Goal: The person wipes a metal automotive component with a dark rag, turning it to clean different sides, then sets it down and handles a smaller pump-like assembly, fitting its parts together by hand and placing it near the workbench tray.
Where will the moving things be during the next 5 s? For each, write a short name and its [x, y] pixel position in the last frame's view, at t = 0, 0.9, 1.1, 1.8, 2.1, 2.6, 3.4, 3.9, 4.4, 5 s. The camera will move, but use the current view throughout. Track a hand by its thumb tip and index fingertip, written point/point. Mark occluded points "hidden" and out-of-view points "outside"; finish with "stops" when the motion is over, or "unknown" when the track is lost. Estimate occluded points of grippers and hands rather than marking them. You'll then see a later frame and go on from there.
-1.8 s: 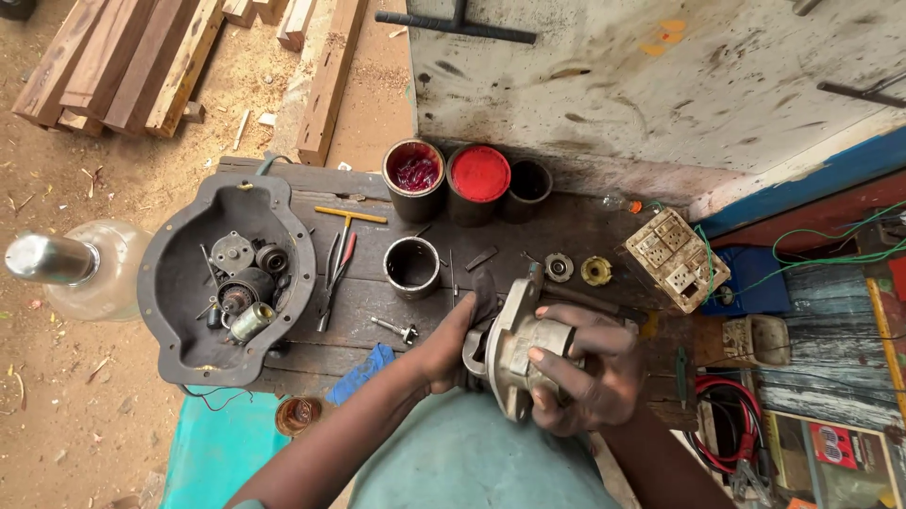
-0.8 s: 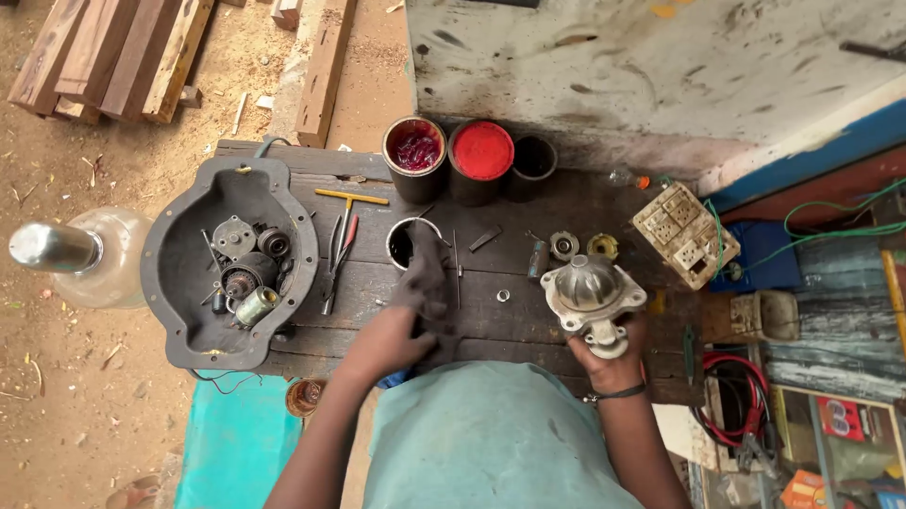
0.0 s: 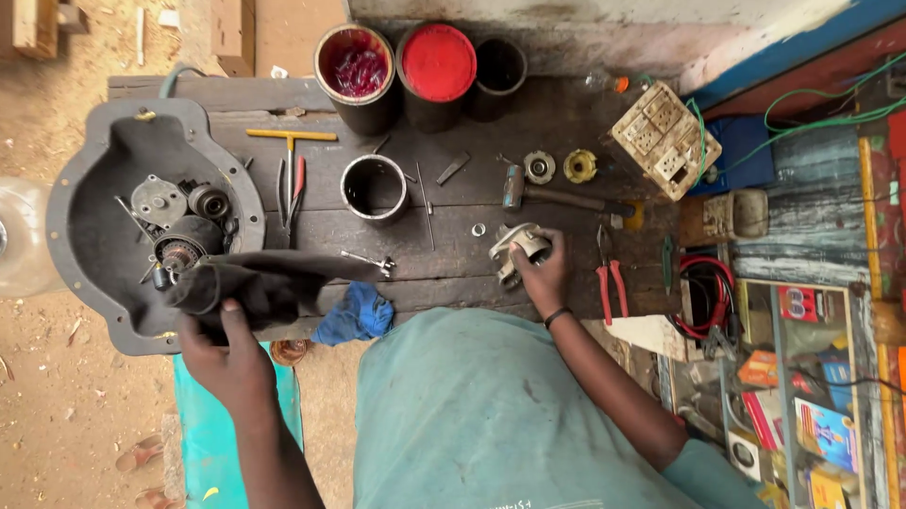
silver cast metal starter housing: [520, 252] [502, 260] [508, 253] [515, 249] stops
dark rag: [255, 287] [317, 278] [303, 278] [305, 276] [305, 276] [305, 276] [351, 300] [340, 267] [371, 292] [415, 306]
steel shaft with round flange: [372, 263] [372, 263] [372, 263] [362, 279] [372, 283] [410, 289] [367, 278] [335, 267] [379, 296] [434, 300]
left hand: [239, 299]/[224, 287] [293, 283]/[286, 278] [283, 285]/[267, 280] [377, 292]/[357, 280] [380, 286]/[370, 285] [399, 284]/[410, 282] [377, 306]/[370, 269] [343, 276]/[329, 250] [378, 296]/[386, 268] [431, 313]/[429, 279]
right hand: [513, 246]/[538, 236] [482, 278]/[518, 235] [498, 266]/[521, 234] [497, 275]/[536, 237] [508, 273]/[546, 247] [433, 297]/[427, 287] [382, 302]/[375, 279] [363, 282]/[358, 262] [383, 299]/[381, 268] [435, 306]/[442, 276]

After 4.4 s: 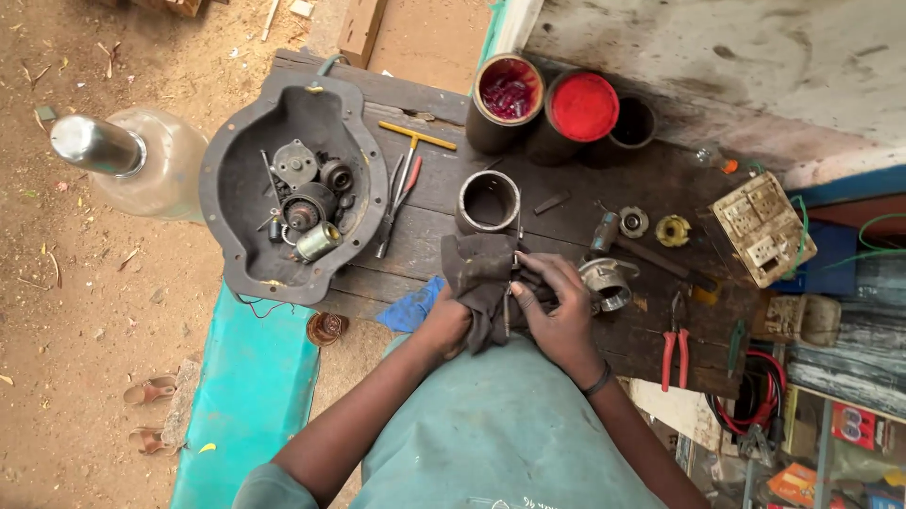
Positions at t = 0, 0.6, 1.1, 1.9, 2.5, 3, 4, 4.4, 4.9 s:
dark rag: [481, 280] [519, 303] [537, 297] [563, 276] [546, 266] [628, 298] [642, 312] [638, 280] [599, 254]
steel shaft with round flange: [511, 283] [548, 296] [565, 293] [615, 264] [647, 267] [692, 268] [726, 247] [727, 245] [715, 269]
left hand: [494, 284]/[503, 261] [537, 313]/[540, 281] [544, 286]/[551, 270] [571, 285]/[572, 274] [566, 268]/[579, 241] [640, 302]/[661, 270] [681, 302]/[695, 267] [669, 306]/[694, 264] [648, 264]/[643, 220]
right hand: [514, 286]/[519, 257] [558, 305]/[570, 279] [587, 303]/[600, 287] [631, 264]/[648, 259] [685, 262]/[707, 256] [720, 269]/[745, 261] [761, 240]/[785, 234] [751, 242]/[785, 237] [753, 261]/[791, 254]

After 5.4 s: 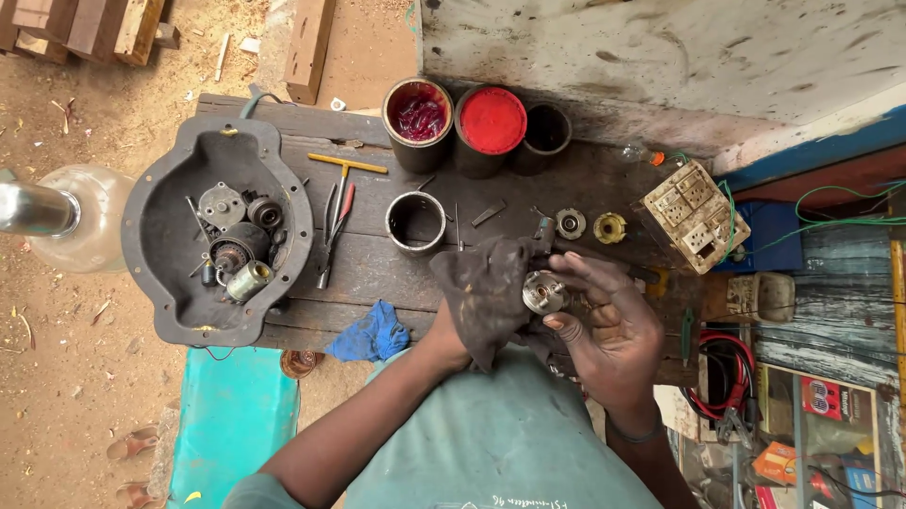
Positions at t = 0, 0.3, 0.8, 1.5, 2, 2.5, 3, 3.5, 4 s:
dark rag: [486, 293] [486, 288] [485, 308] [461, 284] [496, 307] [497, 318] [479, 283] [418, 286] [396, 305]
steel shaft with round flange: [544, 293] [547, 305] [538, 307] [563, 295] [555, 297] [547, 299] [540, 300] [555, 287] [503, 317]
left hand: [529, 308]/[532, 258] [537, 329]/[537, 269] [522, 330]/[532, 269] [504, 294]/[512, 250] [530, 326]/[539, 287] [530, 342]/[540, 306] [514, 297]/[520, 262] [409, 304]/[404, 282] [486, 310]/[495, 294]
right hand: [548, 311]/[565, 266] [537, 330]/[565, 271] [545, 335]/[544, 284] [560, 306]/[591, 253] [550, 310]/[559, 272] [558, 312]/[540, 303] [550, 303]/[552, 283] [553, 307]/[567, 266] [498, 325]/[498, 285]

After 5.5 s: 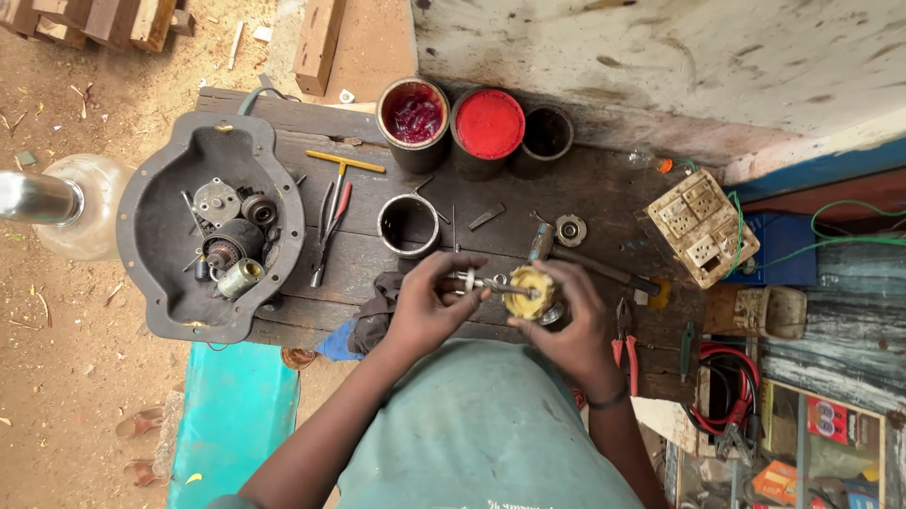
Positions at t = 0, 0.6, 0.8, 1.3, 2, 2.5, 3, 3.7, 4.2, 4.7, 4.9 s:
steel shaft with round flange: [488, 284] [489, 294] [519, 313] [510, 304] [522, 313] [532, 310] [500, 308] [500, 331] [417, 334] [303, 342] [272, 344]
yellow plastic ring gear: [528, 293] [519, 306] [503, 308] [490, 301] [485, 306] [487, 302] [472, 328] [500, 330] [418, 333] [289, 364] [255, 373]
left hand: [486, 294]/[482, 263] [488, 306]/[486, 269] [482, 299]/[494, 275] [482, 301]/[497, 278] [477, 322]/[508, 274] [487, 337]/[501, 275] [445, 340]/[471, 305] [444, 335]/[476, 317] [357, 341]/[394, 322] [222, 349]/[280, 348] [215, 344]/[249, 354]
right hand: [512, 317]/[544, 259] [497, 334]/[529, 278] [484, 347]/[514, 279] [486, 328]/[504, 270] [527, 318]/[526, 307] [554, 316]/[560, 304] [522, 291]/[516, 293] [516, 293]/[502, 291] [439, 302]/[429, 304] [332, 306]/[331, 319] [300, 311]/[294, 318]

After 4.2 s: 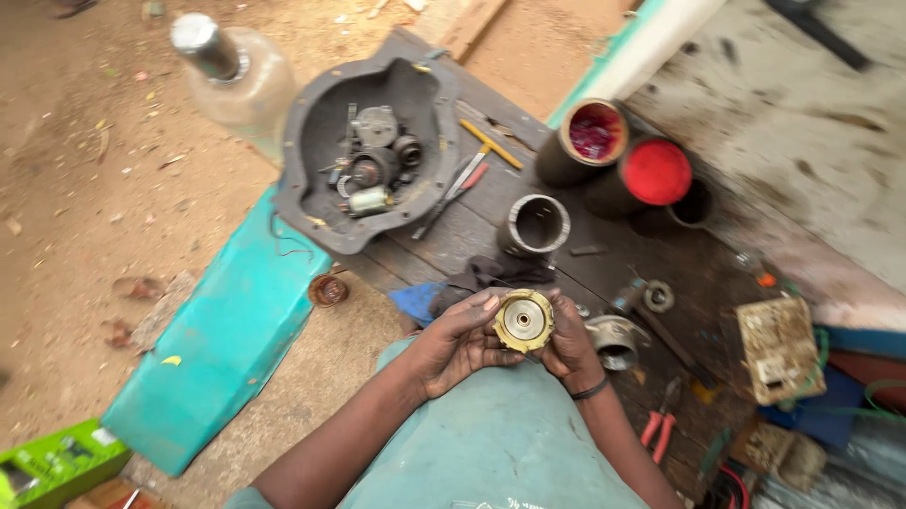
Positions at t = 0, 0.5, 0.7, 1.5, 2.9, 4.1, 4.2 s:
steel shaft with round flange: [524, 320] [409, 276] [381, 264] [432, 334] [360, 194] [343, 176] [362, 197]
yellow plastic ring gear: [524, 320] [385, 289] [354, 281] [396, 350] [328, 208] [303, 187] [322, 203]
steel pinion drive gear: [408, 150] [408, 150] [408, 150] [408, 150] [408, 150] [437, 235] [455, 247]
left hand: [493, 298]/[522, 299] [353, 245]/[398, 270] [338, 238]/[363, 262] [399, 311]/[406, 329] [332, 176]/[340, 197] [311, 153]/[322, 175] [333, 169]/[342, 192]
right hand: [542, 302]/[529, 299] [441, 257]/[428, 268] [418, 248]/[403, 251] [464, 327]/[460, 314] [424, 179]/[421, 178] [431, 208]/[441, 209] [457, 223]/[458, 220]

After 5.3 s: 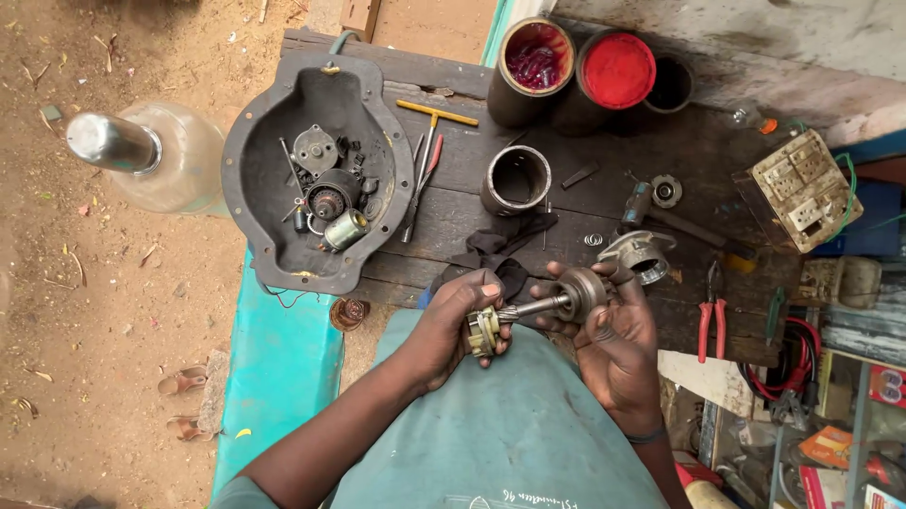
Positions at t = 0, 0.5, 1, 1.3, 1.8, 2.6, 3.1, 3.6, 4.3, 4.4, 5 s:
steel shaft with round flange: [527, 308] [552, 329] [559, 304] [553, 289] [571, 323] [559, 303] [554, 297] [613, 296] [616, 293] [621, 303] [603, 300]
yellow plastic ring gear: [484, 331] [520, 333] [554, 306] [551, 292] [528, 312] [528, 304] [525, 299] [520, 296] [540, 297] [541, 297] [558, 283]
steel pinion drive gear: [579, 294] [588, 331] [580, 290] [584, 284] [612, 343] [581, 304] [580, 294] [562, 293] [575, 293] [575, 295] [569, 287]
left hand: [490, 285]/[494, 303] [539, 288]/[538, 315] [557, 280]/[569, 286] [553, 289]/[570, 269] [513, 327]/[552, 297] [523, 315]/[544, 287] [521, 312]/[544, 273] [525, 308]/[543, 258] [528, 299]/[553, 261] [520, 269]/[561, 258] [584, 336]/[590, 259]
right hand: [596, 305]/[592, 266] [586, 359]/[619, 317] [626, 297]/[595, 266] [639, 284]/[598, 258] [639, 393]/[683, 316] [632, 308]/[623, 286] [634, 289]/[627, 285] [638, 303]/[642, 291] [618, 298]/[624, 287] [622, 304]/[629, 295] [589, 298]/[597, 285]

